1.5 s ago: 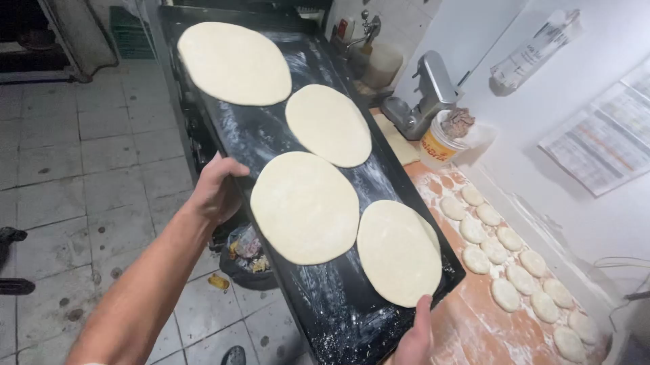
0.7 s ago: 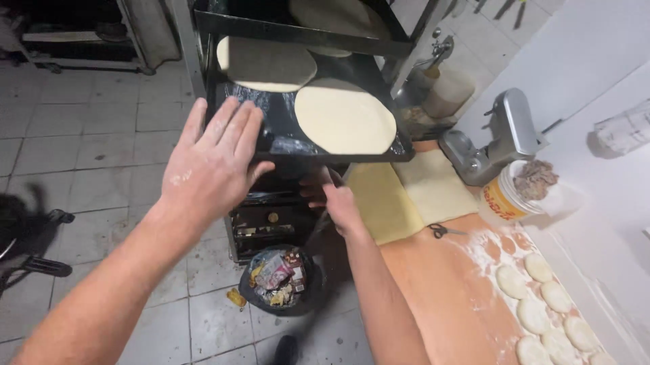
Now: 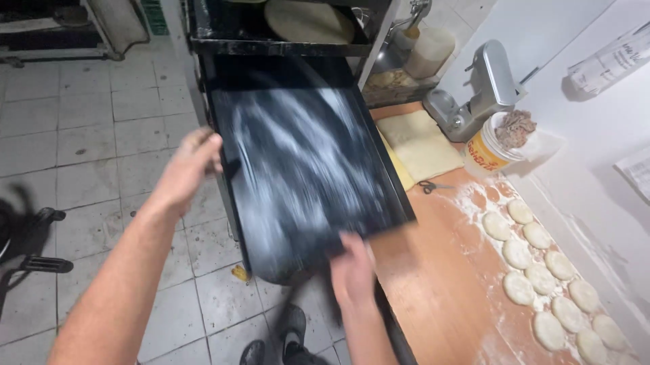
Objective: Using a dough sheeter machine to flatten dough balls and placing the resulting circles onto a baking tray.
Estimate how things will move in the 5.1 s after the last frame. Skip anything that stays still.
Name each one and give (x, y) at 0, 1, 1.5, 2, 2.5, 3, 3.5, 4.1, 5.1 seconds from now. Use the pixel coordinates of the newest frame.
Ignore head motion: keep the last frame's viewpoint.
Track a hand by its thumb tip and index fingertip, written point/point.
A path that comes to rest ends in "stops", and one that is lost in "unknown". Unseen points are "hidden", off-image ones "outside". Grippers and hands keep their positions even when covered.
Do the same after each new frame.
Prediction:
black baking tray with white grease streaks: (305, 162) outside outside outside outside hidden hidden hidden hidden
left hand: (215, 145)/(214, 139) (408, 343)/(403, 350) unknown
right hand: (347, 240)/(346, 231) outside outside outside outside unknown

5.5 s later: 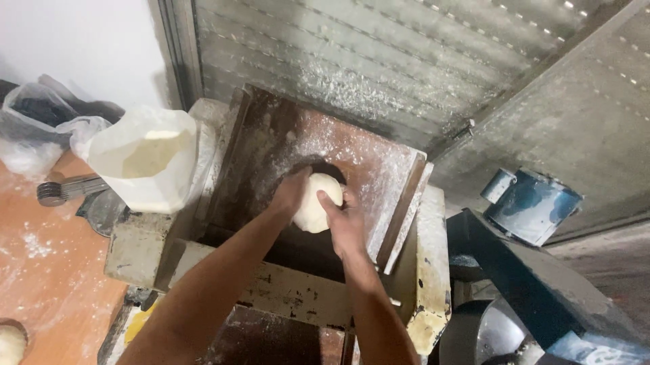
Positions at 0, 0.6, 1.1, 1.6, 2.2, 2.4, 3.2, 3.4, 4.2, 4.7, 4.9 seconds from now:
piece of dough: (318, 202) (319, 204) (315, 211) (319, 206) (316, 214) (320, 203) (317, 213) (319, 203) (314, 222) (318, 211) (315, 222)
left hand: (306, 168)/(310, 177) (306, 164)/(310, 172) (306, 169)/(310, 186) (305, 169)/(312, 179) (313, 172)/(315, 186) (309, 180)/(307, 183) (309, 173)/(308, 185) (303, 170)/(310, 185) (307, 177)/(312, 195) (303, 173)/(312, 191) (314, 181)/(313, 201)
right hand: (320, 195)/(327, 187) (320, 202)/(331, 193) (313, 204)/(322, 192) (317, 200)/(324, 190) (317, 208)/(323, 199) (321, 198)/(327, 191) (312, 205)/(321, 190) (318, 200)/(327, 190) (311, 215)/(321, 202) (315, 212)/(326, 199) (309, 223)/(320, 206)

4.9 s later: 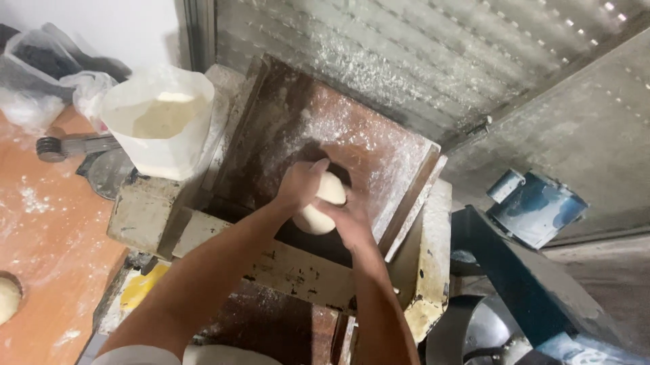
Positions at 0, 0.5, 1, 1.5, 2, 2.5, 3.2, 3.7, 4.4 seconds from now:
piece of dough: (321, 203) (326, 196) (332, 194) (326, 200) (327, 184) (298, 212) (263, 294) (283, 306) (298, 211)
left hand: (324, 161)/(321, 182) (320, 160)/(324, 178) (330, 153)/(335, 172) (322, 157)/(322, 179) (341, 148)/(325, 154) (251, 262)/(267, 256) (220, 280)/(253, 275) (244, 327)/(252, 318) (238, 254)/(263, 247)
right hand: (316, 203)/(328, 187) (323, 196)/(336, 182) (330, 193)/(339, 181) (319, 200)/(328, 182) (328, 186)/(334, 176) (340, 226)/(334, 223) (297, 273)/(291, 260) (320, 277)/(315, 259) (290, 355)/(281, 341)

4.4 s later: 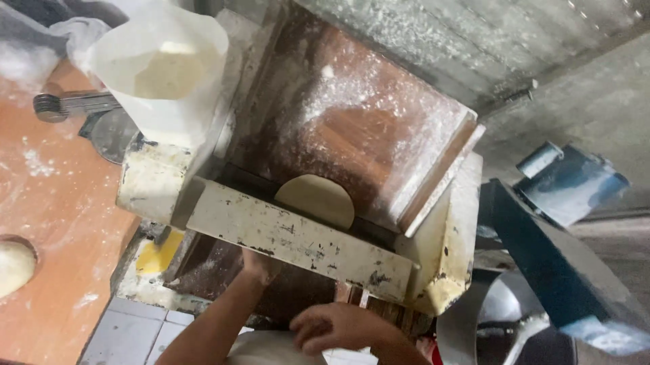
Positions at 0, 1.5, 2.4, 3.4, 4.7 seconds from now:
piece of dough: (315, 201) (315, 201) (290, 327) (318, 203) outside
left hand: (251, 225)/(275, 218) (244, 229)/(269, 218) (237, 327)/(275, 302) (297, 267)/(287, 243) outside
right hand: (307, 334)/(297, 317) (332, 245)/(326, 228) (325, 317)/(317, 296) (326, 333)/(309, 316) outside

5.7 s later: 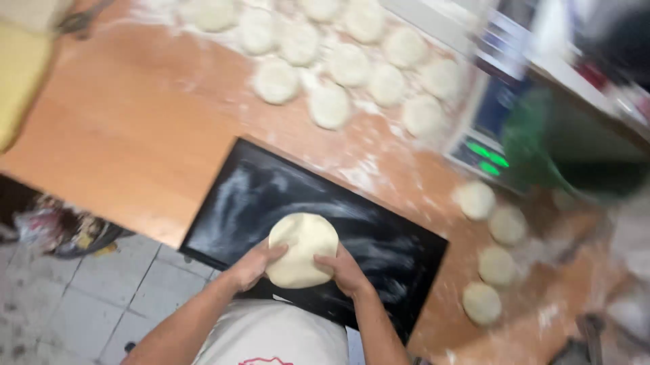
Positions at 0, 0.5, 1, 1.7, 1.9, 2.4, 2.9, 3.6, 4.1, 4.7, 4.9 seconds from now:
piece of dough: (302, 249) (263, 181) (265, 175) (263, 179) (261, 178) (260, 176) (260, 177) (258, 171) (258, 171) hidden hidden
piece of dough: (481, 303) (481, 303) (481, 303) (481, 303) (481, 303) (481, 303) (481, 303) (481, 303) (478, 292) outside outside
left hand: (289, 240)/(294, 232) (234, 173)/(238, 164) (234, 173)/(235, 162) (236, 192)/(218, 181) (234, 193)/(216, 181) (235, 193)/(214, 180) (239, 204)/(207, 180) (283, 191)/(281, 175) (403, 324)/(404, 313) outside outside
right hand: (318, 249)/(317, 229) (264, 175)/(264, 160) (266, 170)/(269, 155) (268, 180)/(285, 155) (264, 179)/(277, 151) (264, 176)/(274, 149) (270, 188)/(274, 163) (419, 249)/(434, 244) (484, 289)/(489, 289) outside outside

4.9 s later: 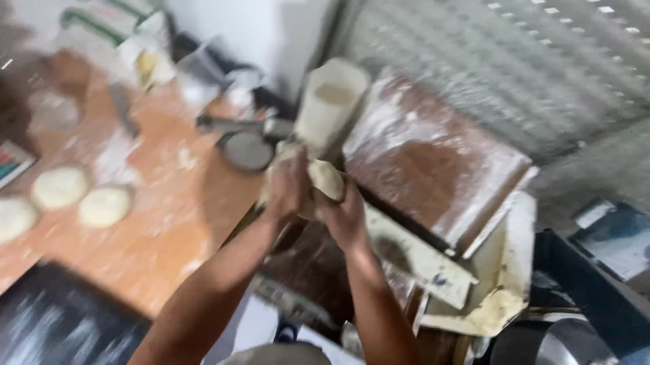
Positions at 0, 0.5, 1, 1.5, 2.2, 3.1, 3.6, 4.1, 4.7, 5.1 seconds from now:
piece of dough: (323, 182) (427, 164) (416, 173) (413, 164) (431, 179) (442, 184) (425, 184) (426, 175) (421, 184) (426, 180)
left hand: (296, 156)/(307, 157) (417, 143)/(418, 137) (412, 145)/(411, 150) (416, 139)/(410, 147) (430, 145)/(430, 160) (441, 159)/(432, 169) (429, 148)/(421, 169) (431, 149)/(422, 158) (434, 147)/(423, 166) (423, 142)/(418, 159)
right hand: (317, 190)/(326, 175) (426, 167)/(432, 159) (424, 165)/(428, 162) (418, 157)/(420, 155) (437, 173)/(440, 168) (445, 182)/(448, 176) (433, 178)/(438, 172) (430, 171)/(433, 165) (427, 179)/(430, 174) (429, 174)/(432, 168)

